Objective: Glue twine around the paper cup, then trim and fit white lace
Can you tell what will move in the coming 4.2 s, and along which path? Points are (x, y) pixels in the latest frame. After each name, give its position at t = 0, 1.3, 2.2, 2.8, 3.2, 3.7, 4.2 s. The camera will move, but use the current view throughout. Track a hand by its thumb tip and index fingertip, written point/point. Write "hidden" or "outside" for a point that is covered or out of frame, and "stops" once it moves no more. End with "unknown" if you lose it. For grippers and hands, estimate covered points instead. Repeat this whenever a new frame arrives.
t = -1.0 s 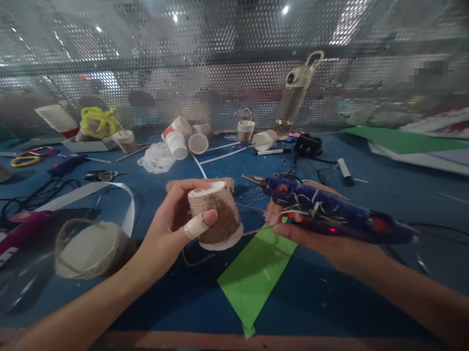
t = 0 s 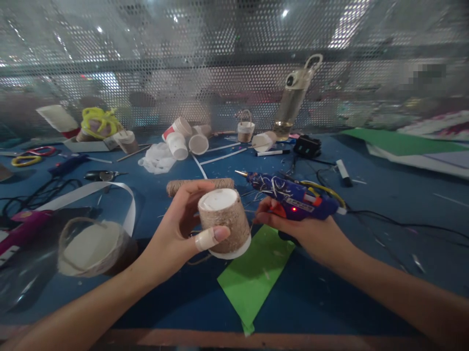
twine-wrapped paper cup: (224, 223) (216, 211) (209, 201) stops
blue hot glue gun: (295, 196) (300, 214) (355, 235) (306, 251) stops
left hand: (228, 228)/(216, 192) (217, 208)/(212, 183) (204, 198)/(201, 174) (201, 198)/(196, 172) (204, 200)/(197, 173) (204, 202)/(197, 173) (197, 197)/(198, 169)
right hand: (258, 212)/(268, 211) (257, 230)/(255, 216) (285, 237)/(296, 234) (282, 246)/(294, 249) (286, 244)/(298, 248) stops

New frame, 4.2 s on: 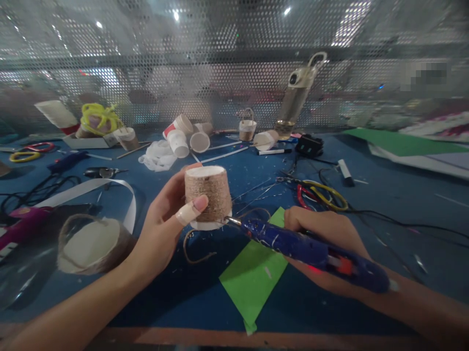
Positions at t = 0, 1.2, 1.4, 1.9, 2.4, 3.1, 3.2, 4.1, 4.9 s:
twine-wrapped paper cup: (208, 197) (219, 204) (219, 205) (220, 207) (223, 207) (230, 212) (231, 213) (227, 204) (216, 201)
blue hot glue gun: (311, 252) (318, 231) (345, 224) (308, 226) (303, 204) (300, 200) (301, 201) (299, 201) (305, 242)
left hand: (200, 195)/(200, 166) (215, 199)/(213, 176) (213, 199)/(213, 177) (215, 200)/(217, 179) (215, 202)/(215, 179) (220, 212)/(219, 182) (223, 216)/(221, 184) (217, 200)/(216, 173) (206, 196)/(207, 170)
right hand: (287, 245)/(305, 248) (265, 233)/(287, 227) (281, 217)/(301, 214) (265, 224)/(274, 220) (260, 216)/(267, 223) (262, 215)/(268, 221) (261, 215)/(265, 220) (261, 212)/(267, 213) (268, 248)/(285, 250)

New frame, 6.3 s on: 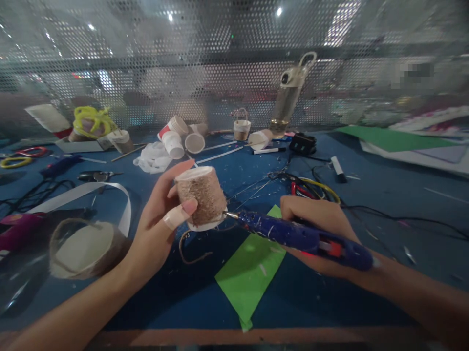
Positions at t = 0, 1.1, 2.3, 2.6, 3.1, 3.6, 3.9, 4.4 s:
twine-wrapped paper cup: (202, 198) (198, 199) (213, 213) (216, 214) (217, 212) (218, 212) (218, 213) (221, 215)
blue hot glue gun: (302, 238) (295, 234) (318, 231) (296, 242) (311, 228) (297, 204) (292, 200) (290, 200)
left hand: (194, 199)/(191, 164) (188, 193)/(189, 162) (201, 204)/(206, 176) (207, 206)/(212, 179) (208, 208)/(212, 179) (206, 208)/(209, 181) (207, 209)/(209, 180) (210, 212)/(212, 184)
right hand: (282, 233)/(299, 236) (280, 232)/(300, 235) (267, 233)/(284, 231) (257, 248)/(269, 241) (258, 238)/(271, 233) (254, 224)/(263, 223) (252, 221)/(259, 221) (252, 221)/(260, 217)

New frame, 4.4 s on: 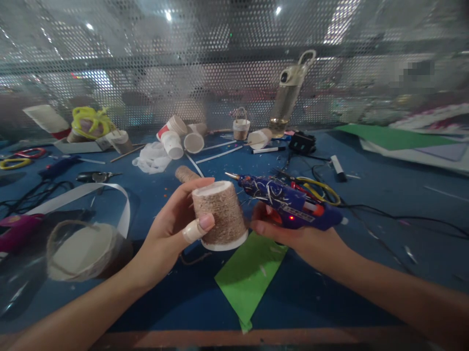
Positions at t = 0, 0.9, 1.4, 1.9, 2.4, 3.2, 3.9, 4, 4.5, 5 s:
twine-wrapped paper cup: (220, 215) (212, 210) (209, 206) (208, 207) (206, 201) (201, 202) stops
blue hot glue gun: (289, 200) (285, 201) (286, 205) (287, 200) (292, 217) (299, 247) (291, 257) (293, 256) (292, 252) (288, 253)
left hand: (209, 213)/(211, 184) (197, 204)/(202, 176) (196, 188)/(209, 188) (191, 191)/(208, 182) (193, 188)/(207, 177) (189, 184)/(201, 176) (197, 193)/(195, 176) (197, 194)/(195, 176) (196, 193)/(195, 177) (198, 197)/(196, 178)
right hand: (251, 221)/(259, 218) (251, 221)/(255, 214) (252, 224)/(258, 217) (252, 217)/(264, 209) unknown

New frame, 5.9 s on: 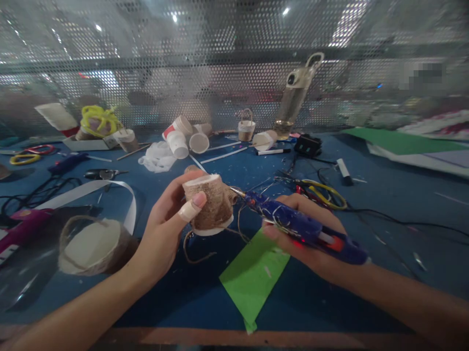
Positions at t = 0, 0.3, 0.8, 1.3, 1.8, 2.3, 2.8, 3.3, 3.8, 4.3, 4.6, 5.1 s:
twine-wrapped paper cup: (209, 204) (210, 204) (213, 207) (219, 211) (224, 216) (226, 218) (216, 210) (208, 203) (208, 211) (207, 212) (205, 210) (203, 208)
blue hot glue gun: (300, 225) (295, 236) (305, 210) (294, 202) (291, 200) (291, 202) (291, 200) (292, 201) (295, 205) (294, 213) (301, 243) (305, 259)
left hand: (201, 192)/(203, 176) (204, 193)/(204, 177) (206, 198)/(207, 178) (212, 203)/(212, 182) (215, 210)/(217, 187) (217, 214)/(218, 188) (211, 201)/(209, 178) (194, 184)/(202, 173) (203, 188)/(208, 180) (203, 187)/(209, 180) (196, 184)/(205, 178) (192, 184)/(200, 180)
right hand: (268, 233)/(277, 228) (256, 256)/(263, 229) (259, 225)/(271, 220) (257, 219)/(266, 218) (256, 221)/(270, 217) (254, 225)/(269, 216) (257, 219)/(264, 212) (254, 218)/(262, 215) (253, 221)/(264, 217) (257, 225)/(271, 224) (269, 247)/(280, 246) (282, 255)/(295, 252)

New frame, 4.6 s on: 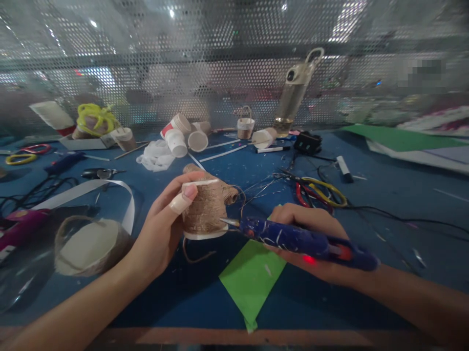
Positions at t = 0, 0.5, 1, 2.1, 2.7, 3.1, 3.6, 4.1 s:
twine-wrapped paper cup: (204, 209) (202, 207) (200, 207) (208, 209) (205, 206) (204, 206) (212, 212) (220, 216)
blue hot glue gun: (302, 242) (305, 258) (299, 259) (295, 221) (294, 211) (297, 212) (306, 204) (294, 202)
left hand: (195, 183)/(204, 177) (190, 182)/(199, 178) (195, 189)/(199, 179) (191, 187)/(203, 180) (187, 181)/(201, 179) (186, 182)/(201, 179) (195, 186)/(206, 182) (201, 193)/(210, 182)
right hand: (269, 246)/(281, 245) (283, 253)/(295, 251) (285, 249)/(295, 245) (257, 238)/(265, 223) (256, 250)/(262, 222) (254, 238)/(262, 232) (258, 224)/(266, 217) (256, 219)/(263, 213)

